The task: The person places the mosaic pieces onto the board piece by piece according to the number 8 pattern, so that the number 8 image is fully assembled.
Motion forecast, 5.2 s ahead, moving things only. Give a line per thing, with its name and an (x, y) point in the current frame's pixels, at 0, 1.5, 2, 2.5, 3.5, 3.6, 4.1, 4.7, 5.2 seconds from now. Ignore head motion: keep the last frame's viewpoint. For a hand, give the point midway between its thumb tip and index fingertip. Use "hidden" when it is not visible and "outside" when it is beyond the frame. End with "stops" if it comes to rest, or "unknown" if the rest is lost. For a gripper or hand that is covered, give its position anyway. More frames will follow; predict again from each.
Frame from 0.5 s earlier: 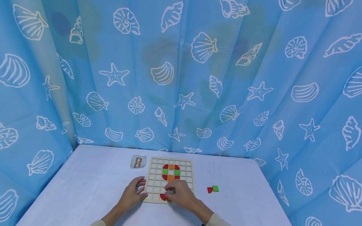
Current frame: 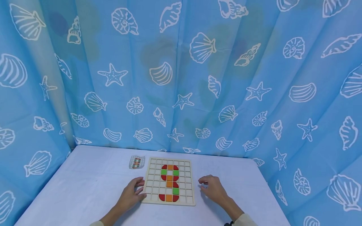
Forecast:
green square mosaic piece: hidden (203, 183) (177, 184) (165, 187) (162, 190) stops
right hand: (201, 181) (202, 179) (176, 180) (164, 185) (163, 185) (165, 184) (197, 181) (206, 183) (207, 184)

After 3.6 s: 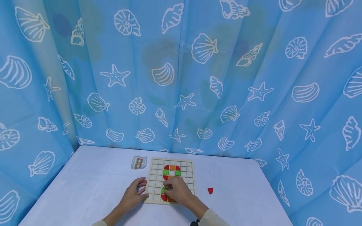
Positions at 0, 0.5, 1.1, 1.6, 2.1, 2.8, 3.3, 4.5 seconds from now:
red quarter-circle mosaic piece: (210, 191) (210, 189) (210, 187) (211, 187) (207, 186) (172, 182) (166, 183) (165, 184)
right hand: (167, 184) (199, 182) (208, 184) (209, 184) (207, 183) (172, 178) (166, 180) (165, 182)

